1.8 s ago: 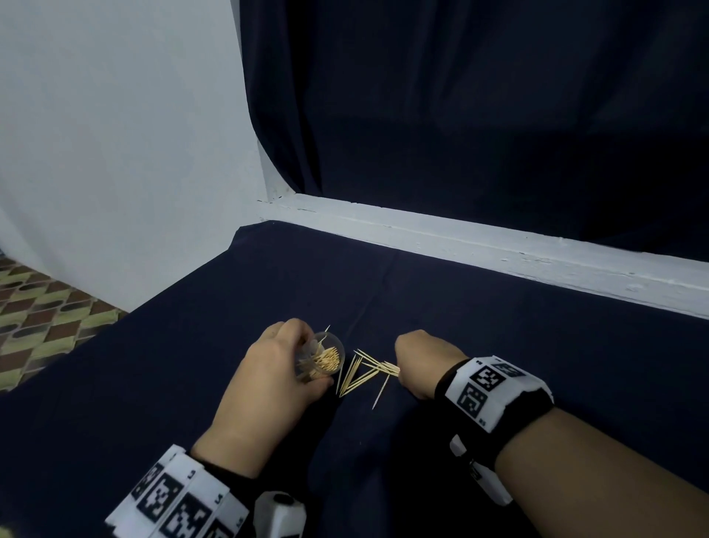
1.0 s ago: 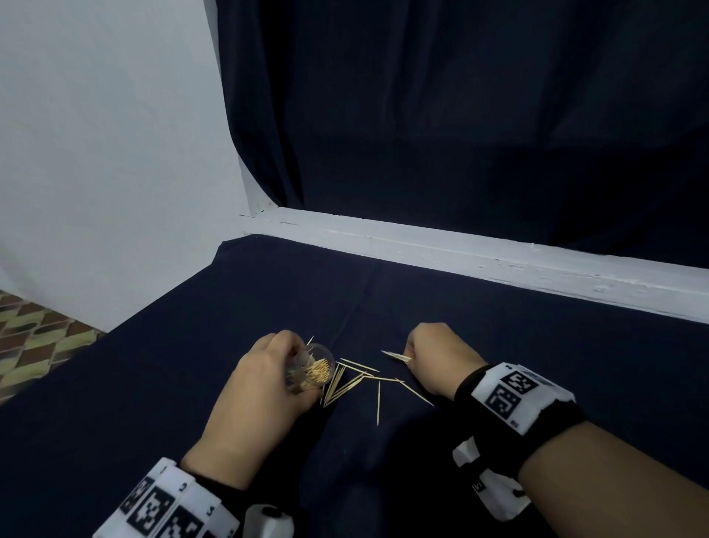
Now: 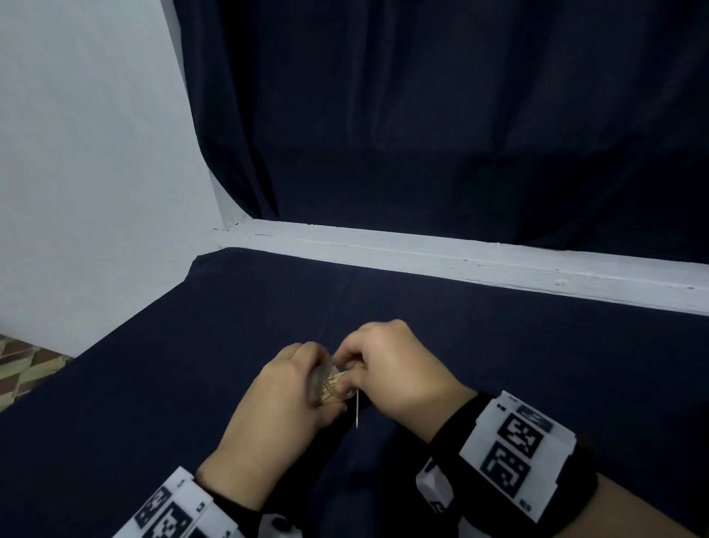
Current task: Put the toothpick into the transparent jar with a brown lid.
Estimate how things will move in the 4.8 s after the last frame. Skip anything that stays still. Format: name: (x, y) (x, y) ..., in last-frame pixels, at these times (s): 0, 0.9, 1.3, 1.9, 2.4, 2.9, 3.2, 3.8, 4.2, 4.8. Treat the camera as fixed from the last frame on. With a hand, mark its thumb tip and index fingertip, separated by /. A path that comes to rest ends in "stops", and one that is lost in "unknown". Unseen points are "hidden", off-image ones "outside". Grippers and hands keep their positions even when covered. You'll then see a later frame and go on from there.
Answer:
clear toothpick jar (brown-lid type): (323, 384) (518, 408) (522, 401) (495, 383) (497, 380) (500, 379) (519, 386) (545, 402) (563, 420) outside
brown lid: hidden (565, 442) (558, 444) hidden hidden hidden (586, 361) (607, 390) (632, 415) outside
left hand: (348, 404)/(335, 367) (538, 427)/(524, 393) (545, 431)/(530, 385) (517, 411)/(514, 365) (504, 412)/(511, 369) (512, 407)/(516, 364) (548, 417)/(546, 358) (581, 439)/(586, 376) (611, 473)/(598, 405) outside
right hand: (337, 376)/(329, 361) (574, 509)/(577, 461) (554, 476)/(535, 431) (537, 417)/(507, 377) (538, 420)/(503, 379) (571, 389)/(543, 383) (565, 374)/(570, 341) (580, 417)/(569, 350) (587, 429)/(580, 368) outside

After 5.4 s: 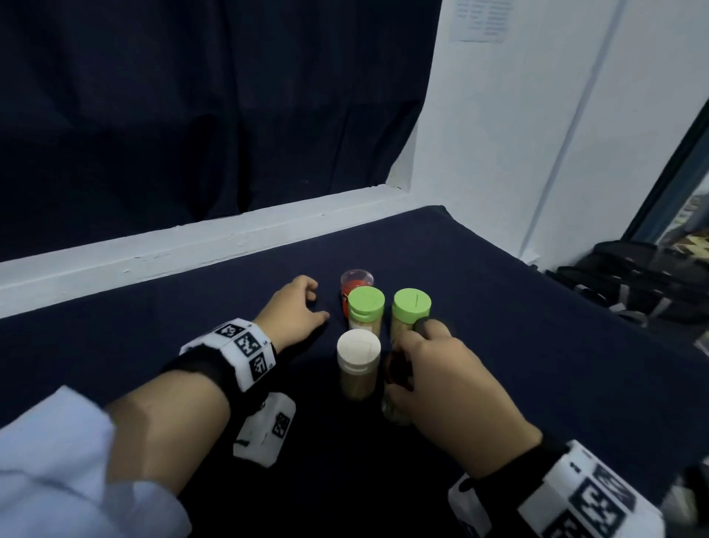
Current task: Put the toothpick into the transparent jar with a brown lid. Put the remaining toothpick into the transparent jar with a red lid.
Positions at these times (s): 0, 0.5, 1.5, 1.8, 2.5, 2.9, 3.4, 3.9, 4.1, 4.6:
brown lid: (399, 371) (392, 371) (377, 373) (377, 373) hidden hidden hidden hidden hidden hidden
red toothpick jar: (352, 293) (352, 287) (85, 418) (44, 438) outside outside outside outside outside outside
clear plastic cap: (357, 278) (357, 277) (128, 378) (138, 363) (198, 370) (221, 373) stops
left hand: (330, 314)/(317, 284) (353, 309)/(348, 282) (155, 427)/(133, 372) (100, 459)/(77, 410) outside outside outside outside outside outside
right hand: (383, 377)/(389, 346) (377, 373)/(378, 341) (131, 388)/(125, 349) (151, 384)/(124, 341) (208, 412)/(214, 359) (12, 508)/(57, 445) outside outside outside outside

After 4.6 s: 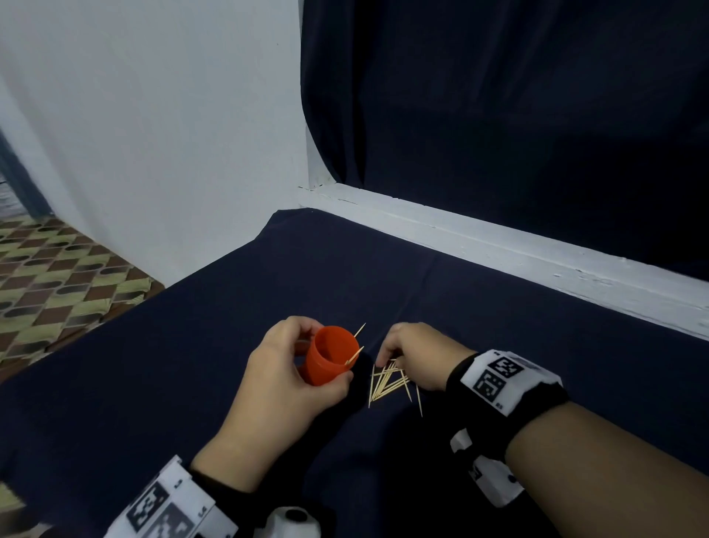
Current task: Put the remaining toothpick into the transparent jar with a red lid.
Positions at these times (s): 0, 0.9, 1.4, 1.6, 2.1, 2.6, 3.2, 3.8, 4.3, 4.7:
red toothpick jar: (330, 355) (334, 355) (336, 354) (336, 355) (334, 355) (333, 360) (335, 362) (323, 364) (343, 368) (339, 368)
large bunch of toothpicks: (388, 382) (399, 386) (399, 386) (399, 386) (399, 386) (388, 375) (379, 374) (379, 380) (365, 371) (360, 366)
left hand: (353, 378)/(332, 336) (355, 379)/(335, 338) (359, 379)/(338, 339) (360, 379)/(339, 339) (358, 380)/(337, 340) (357, 385)/(335, 344) (359, 387)/(339, 346) (343, 386)/(326, 343) (361, 393)/(353, 342) (362, 395)/(349, 345)
right hand: (401, 359)/(380, 364) (424, 366)/(397, 367) (445, 458)/(430, 405) (432, 437)/(430, 422) (422, 367)/(439, 386) (377, 387)/(410, 375) (394, 385)/(398, 372) (415, 370)/(409, 380) (400, 353)/(395, 370) (384, 352)/(369, 364)

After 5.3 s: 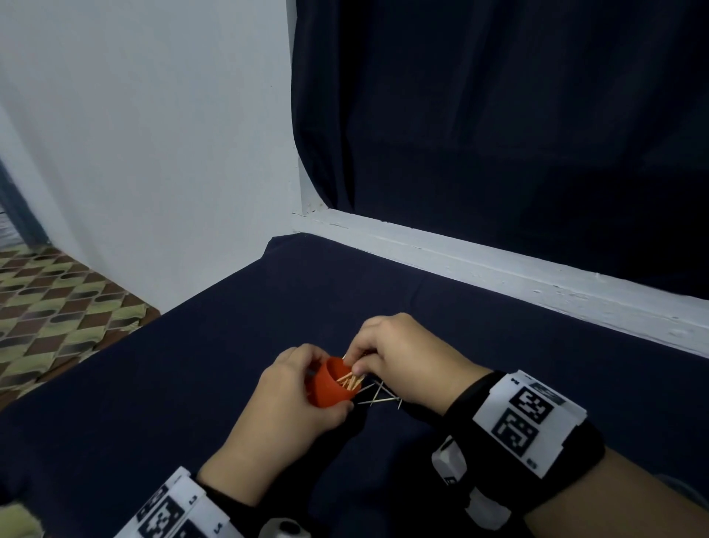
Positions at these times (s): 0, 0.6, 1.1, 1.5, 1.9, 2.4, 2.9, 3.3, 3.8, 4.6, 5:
red toothpick jar: (331, 383) (315, 371) (304, 372) (306, 372) (304, 377) (307, 380) (312, 384) (343, 390) (408, 389) (431, 397) (453, 392)
large bunch of toothpicks: (350, 380) (331, 360) (315, 362) (316, 362) (312, 366) (312, 366) (322, 378) (363, 398) (436, 403) (477, 415) (512, 421)
thin bunch of toothpicks: (379, 395) (379, 395) (359, 391) (357, 402) (345, 379) (341, 364) (355, 380) (416, 349) (434, 357) (476, 418) hidden
left hand: (357, 407)/(341, 364) (340, 389)/(312, 354) (328, 389)/(300, 355) (331, 389)/(304, 354) (329, 394)/(303, 357) (332, 397)/(308, 360) (336, 400)/(313, 363) (367, 413)/(342, 374) (433, 408)/(411, 371) (448, 421)/(444, 378) (471, 423)/(459, 371)
right hand: (352, 366)/(340, 365) (413, 384)/(389, 353) (385, 396)/(377, 382) (377, 395)/(365, 387) (367, 367)/(361, 374) (359, 356)/(355, 359) (389, 374)/(384, 379) (413, 350)/(414, 364) (411, 369)/(406, 365) (443, 388)/(442, 384) (470, 428)/(482, 387)

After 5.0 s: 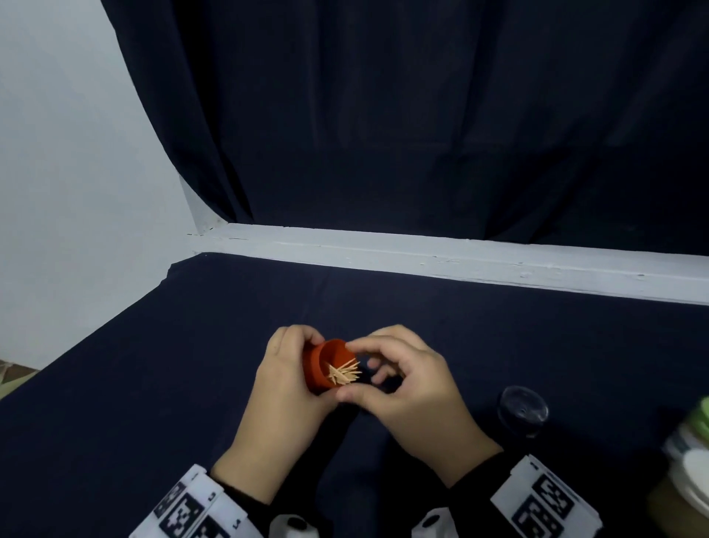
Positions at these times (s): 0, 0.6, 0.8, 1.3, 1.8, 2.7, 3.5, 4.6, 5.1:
red toothpick jar: (329, 366) (371, 367) (378, 367) (380, 364) (379, 357) (384, 364) (480, 380) (366, 331) (357, 328)
clear plastic cap: (522, 412) (522, 412) (522, 412) (491, 381) (457, 346) (420, 362) (500, 356) (371, 318) (359, 318)
white-lidded jar: (687, 491) (687, 491) (687, 491) (687, 491) (687, 491) (687, 491) hidden (431, 347) (396, 335)
large bunch of toothpicks: (343, 373) (386, 379) (395, 380) (398, 372) (399, 360) (408, 375) hidden hidden hidden
left hand: (350, 389)/(329, 347) (385, 391)/(375, 350) (393, 394)/(382, 353) (399, 388)/(381, 345) (396, 381)/(380, 340) (400, 394)/(394, 340) (511, 406)/(490, 356) (381, 352)/(370, 317) (368, 348)/(353, 317)
right hand: (337, 392)/(340, 354) (395, 362)/(383, 356) (380, 391)/(379, 373) (476, 397)/(480, 354) (432, 375)/(450, 319) (389, 395)/(403, 328) (572, 429)/(589, 375) (432, 368)/(430, 320) (401, 354)/(399, 317)

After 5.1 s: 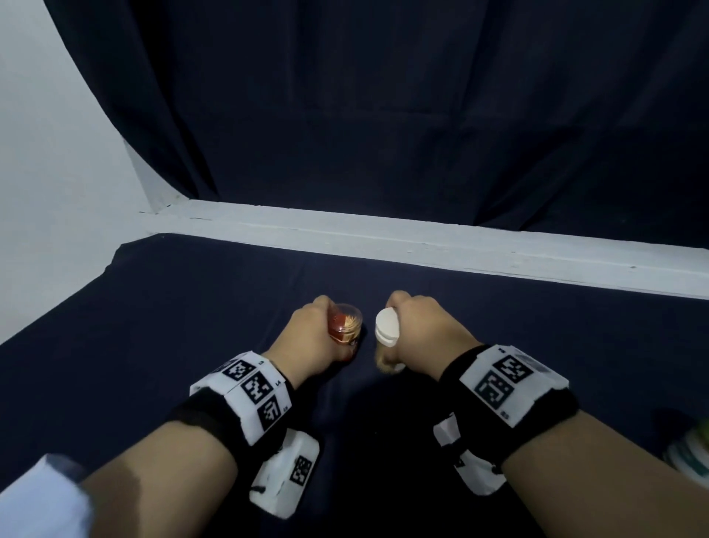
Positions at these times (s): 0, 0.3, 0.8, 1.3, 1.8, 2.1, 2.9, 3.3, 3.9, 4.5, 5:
clear toothpick jar (brown-lid type): hidden hidden hidden outside outside (585, 434) hidden hidden (443, 354) stops
brown lid: outside outside outside outside outside (560, 380) hidden hidden (448, 329) stops
black-lidded jar: outside outside outside outside outside (692, 474) (497, 362) (494, 359) (500, 353) stops
green-lidded jar with label: (692, 455) (692, 455) (692, 455) (692, 455) (692, 455) (692, 455) (692, 455) (692, 455) (692, 455) outside (571, 366)
wider green-lidded jar: outside outside outside outside outside outside outside outside outside outside (641, 386)
left hand: (355, 350)/(337, 314) (354, 355)/(333, 307) (565, 372)/(555, 316) outside outside (601, 426)/(597, 371) (440, 344)/(449, 320) (443, 350)/(448, 319) (699, 425)/(680, 342) outside (576, 374)/(578, 343)
right hand: (393, 359)/(390, 316) (385, 369)/(389, 304) (603, 394)/(624, 336) outside outside (671, 481)/(699, 437) (492, 369)/(495, 331) (490, 367)/(489, 326) outside outside (637, 396)/(654, 357)

